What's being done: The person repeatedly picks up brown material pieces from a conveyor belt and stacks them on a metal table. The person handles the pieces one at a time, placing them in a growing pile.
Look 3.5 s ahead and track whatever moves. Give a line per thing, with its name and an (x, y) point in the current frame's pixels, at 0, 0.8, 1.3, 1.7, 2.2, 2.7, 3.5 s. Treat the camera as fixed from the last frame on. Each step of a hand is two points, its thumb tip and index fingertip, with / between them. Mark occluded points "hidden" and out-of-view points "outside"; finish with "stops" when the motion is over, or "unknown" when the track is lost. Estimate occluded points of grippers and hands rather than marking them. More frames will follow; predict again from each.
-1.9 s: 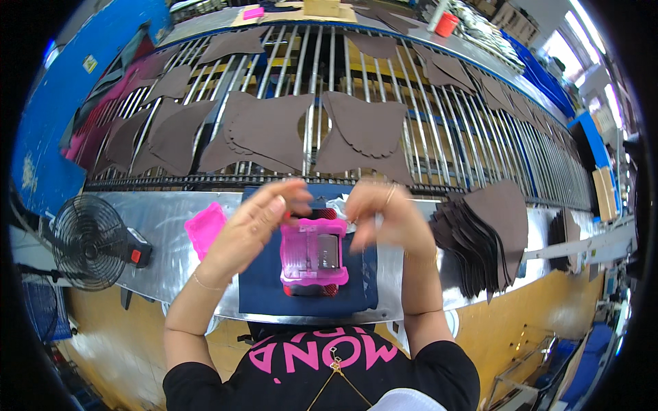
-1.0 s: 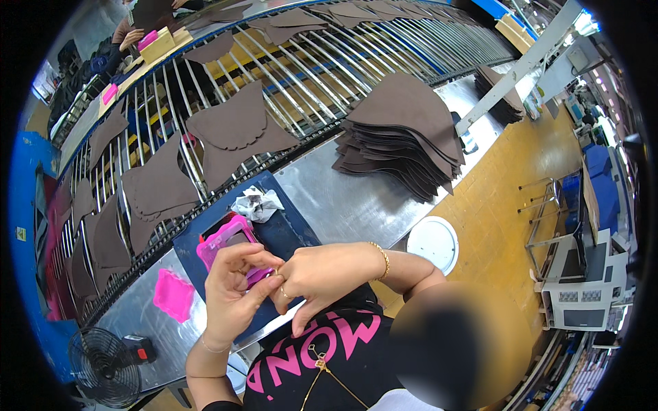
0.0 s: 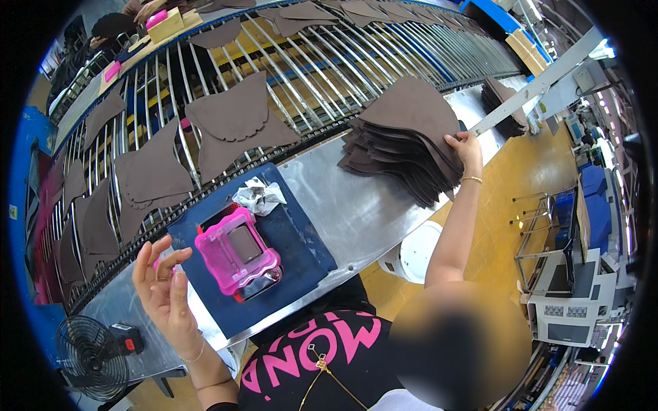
brown scalloped material piece: (415, 111) (357, 52) (165, 180) (258, 208) (394, 174) (253, 70) (230, 119)
left hand: (179, 273)/(147, 241) (190, 232)/(156, 203) (107, 305)/(102, 294) (178, 281)/(175, 275) (273, 247)/(269, 237) (182, 86)/(184, 87) (212, 144)/(203, 137)
right hand: (445, 137)/(459, 138) (435, 107)/(431, 99) (243, 233)/(242, 223) (315, 212)/(310, 205) (430, 172)/(428, 171) (362, 35)/(363, 25) (456, 151)/(465, 150)

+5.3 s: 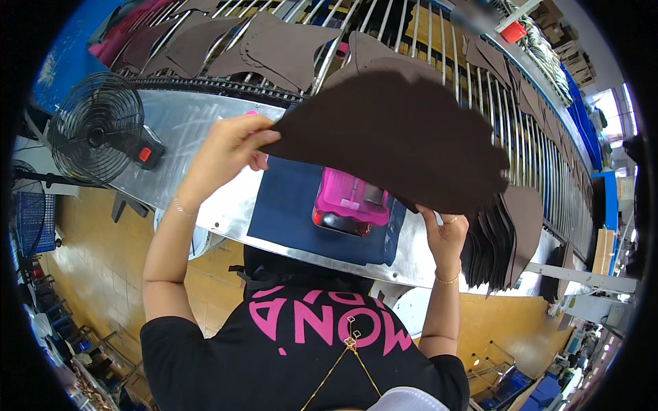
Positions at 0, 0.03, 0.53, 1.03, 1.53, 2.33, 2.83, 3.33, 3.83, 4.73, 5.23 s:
brown scalloped material piece: (396, 139) (403, 150) (507, 218) outside outside stops
brown scalloped material piece: (524, 221) (524, 221) (524, 221) (524, 221) (524, 221) (524, 221) (517, 217) (559, 192) (410, 63) (464, 225) (495, 116)
left hand: (272, 136)/(275, 132) (284, 141)/(287, 137) (395, 197)/(392, 191) (224, 79)/(226, 73) (224, 95)/(226, 89) (204, 86)/(207, 80) (213, 76)/(216, 66) (327, 101)/(333, 87) (249, 61)/(251, 64) (364, 180)/(374, 173) (348, 82)/(357, 58)
right hand: (418, 206)/(423, 201) (422, 211)/(428, 205) (508, 275)/(509, 271) (403, 2)/outside outside (508, 146)/(514, 141) (513, 251)/(518, 265) (563, 247)/(567, 246) (423, 167)/(447, 153) (461, 247)/(465, 243) (461, 165)/(470, 160)

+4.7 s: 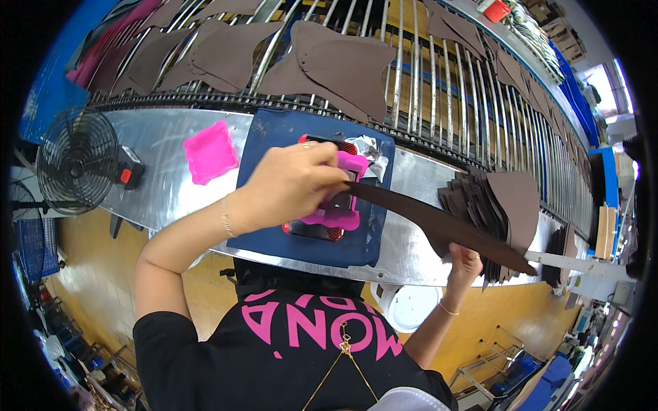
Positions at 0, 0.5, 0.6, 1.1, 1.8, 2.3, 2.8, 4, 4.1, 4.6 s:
brown scalloped material piece: (447, 226) (480, 100) (467, 94) (386, 59) stops
brown scalloped material piece: (516, 206) (516, 206) (516, 206) (516, 206) (510, 207) (549, 125) (338, 61) (470, 101) (445, 86) (417, 105)
left hand: (330, 188)/(339, 181) (291, 90)/(298, 62) (245, 96)/(251, 69) (201, 115)/(200, 92) (226, 120)/(229, 88) (336, 126)/(335, 75) (139, 115)/(147, 107) (345, 128)/(345, 99) (299, 115)/(297, 86) (206, 124)/(197, 97)
right hand: (451, 246)/(454, 241) (444, 158)/(454, 152) (429, 126)/(441, 122) (421, 120)/(417, 124) (509, 246)/(521, 260) (563, 226)/(561, 218) (353, 171)/(365, 160) (497, 172)/(499, 161) (480, 141)/(479, 132) (455, 131)/(458, 129)

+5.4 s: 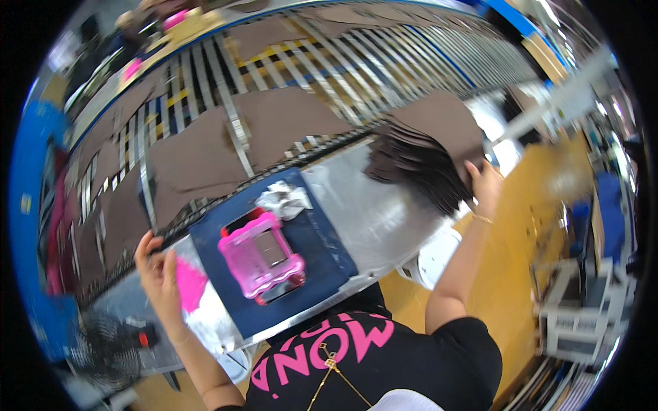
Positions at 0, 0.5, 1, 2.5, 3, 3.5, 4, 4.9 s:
brown scalloped material piece: (442, 125) (445, 127) (402, 76) (364, 231) (190, 195) (251, 100) (233, 130) (233, 130)
brown scalloped material piece: hidden hidden (433, 137) (433, 137) (433, 137) (433, 137) (433, 137) (445, 116)
left hand: (171, 252)/(150, 232) (187, 262)/(163, 241) (212, 243)/(186, 213) (285, 253)/(286, 246) (292, 21)/outside (166, 169)/(139, 133) (195, 230)/(172, 203) (206, 242)/(182, 214)
right hand: (466, 163)/(484, 163) (470, 157)/(483, 167) (478, 110)/(487, 94) (426, 215)/(428, 210) (378, 128)/(384, 119) (286, 112)/(284, 110) (484, 143)/(498, 144) (492, 142)/(497, 139)

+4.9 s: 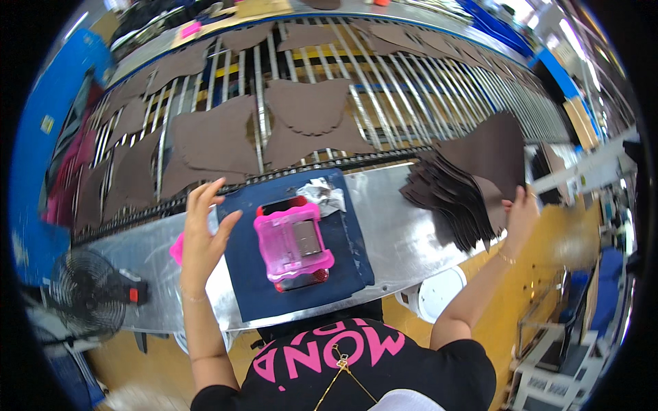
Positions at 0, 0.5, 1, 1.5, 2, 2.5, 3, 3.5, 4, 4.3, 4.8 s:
brown scalloped material piece: (488, 154) (290, 105) (240, 164) (408, 222) (439, 119) (320, 105) (317, 118) (304, 121) stops
brown scalloped material piece: (491, 200) (491, 200) (491, 200) (491, 200) (491, 200) (491, 200) (491, 200) (499, 156) (488, 163) (184, 247) (251, 129)
left hand: (238, 216)/(222, 181) (205, 192)/(210, 181) (156, 257)/(158, 251) (294, 240)/(296, 234) (408, 82)/(387, 85) (288, 125)/(287, 113) (286, 130)/(267, 127) (249, 150)/(237, 135) (241, 177)/(239, 162) (291, 171)/(270, 125) (141, 223)/(145, 211)
right hand: (519, 188)/(523, 186) (384, 173)/(385, 163) (316, 219)/(317, 214) (437, 225)/(441, 218) (516, 164)/(516, 158) (517, 208)/(515, 206) (501, 206)/(508, 203) (489, 198)/(506, 201) (506, 195)/(506, 194) (476, 179)/(470, 164) (322, 212)/(326, 201)

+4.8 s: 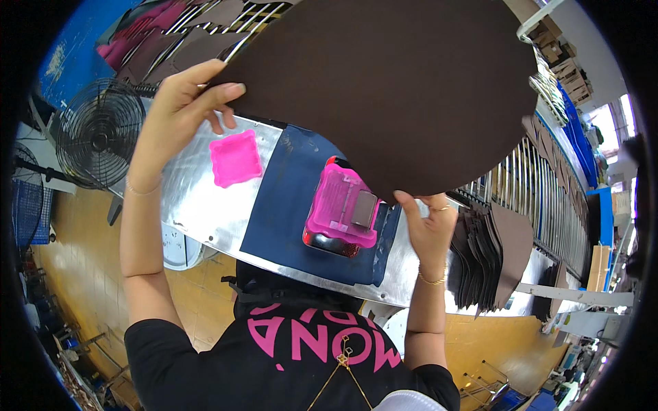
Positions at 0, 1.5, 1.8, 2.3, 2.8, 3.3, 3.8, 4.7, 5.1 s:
brown scalloped material piece: (396, 87) (430, 55) outside (290, 10) (288, 16) stops
left hand: (234, 89)/(243, 83) (291, 109)/(292, 90) (229, 106)/(230, 98) (234, 113)/(237, 109) (233, 113)/(236, 108) (217, 108)/(224, 101) (236, 119)/(240, 106) (259, 125)/(261, 112) (255, 125)/(256, 113)
right hand: (397, 195)/(406, 188) (491, 154)/(493, 142) (361, 22)/(363, 19) (327, 27)/(330, 25) (349, 33)/(350, 30) (507, 282)/(511, 290) (500, 280)/(505, 294) (503, 280)/(508, 297) (505, 291)/(521, 300)

